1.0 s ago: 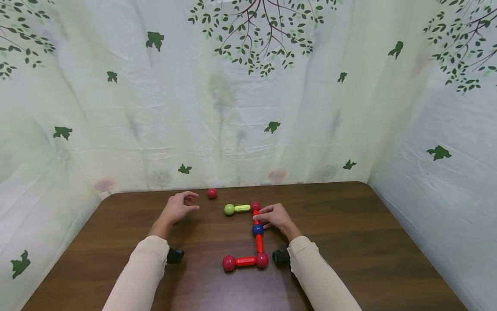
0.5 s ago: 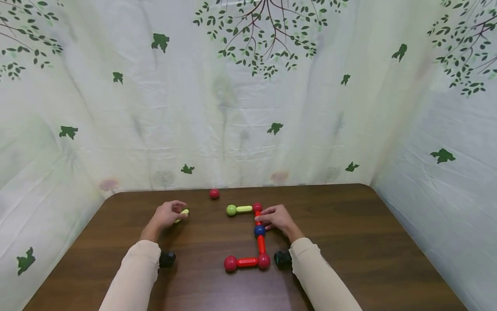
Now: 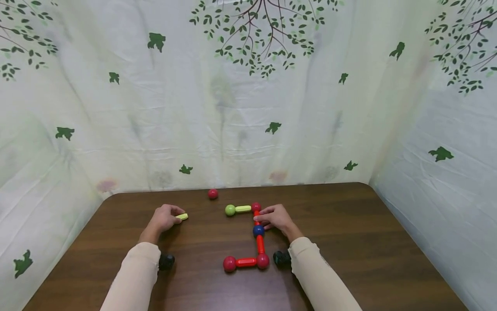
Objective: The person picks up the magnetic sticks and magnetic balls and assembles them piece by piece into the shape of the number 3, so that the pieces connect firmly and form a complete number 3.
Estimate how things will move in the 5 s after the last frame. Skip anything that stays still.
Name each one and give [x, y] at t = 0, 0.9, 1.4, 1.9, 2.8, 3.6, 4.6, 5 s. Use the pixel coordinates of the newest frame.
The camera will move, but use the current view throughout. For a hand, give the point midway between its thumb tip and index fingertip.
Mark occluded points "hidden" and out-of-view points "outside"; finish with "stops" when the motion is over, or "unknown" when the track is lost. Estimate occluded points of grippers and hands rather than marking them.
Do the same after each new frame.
yellow-green magnetic stick: [181, 217] [186, 215] [204, 218] [225, 223] [243, 231] stops
left hand: [175, 218] [181, 218] [197, 221] [218, 226] [235, 233] [239, 233] [207, 194] [209, 191]

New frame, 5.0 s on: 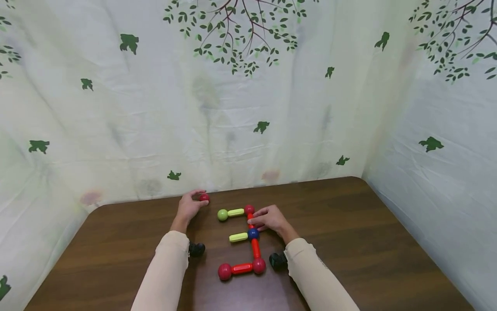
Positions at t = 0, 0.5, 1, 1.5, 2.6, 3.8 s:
red magnetic ball: [204, 199] [204, 202] [200, 211] [202, 224] [216, 242] [220, 240]
left hand: [199, 196] [201, 202] [197, 211] [198, 224] [212, 243] [217, 242]

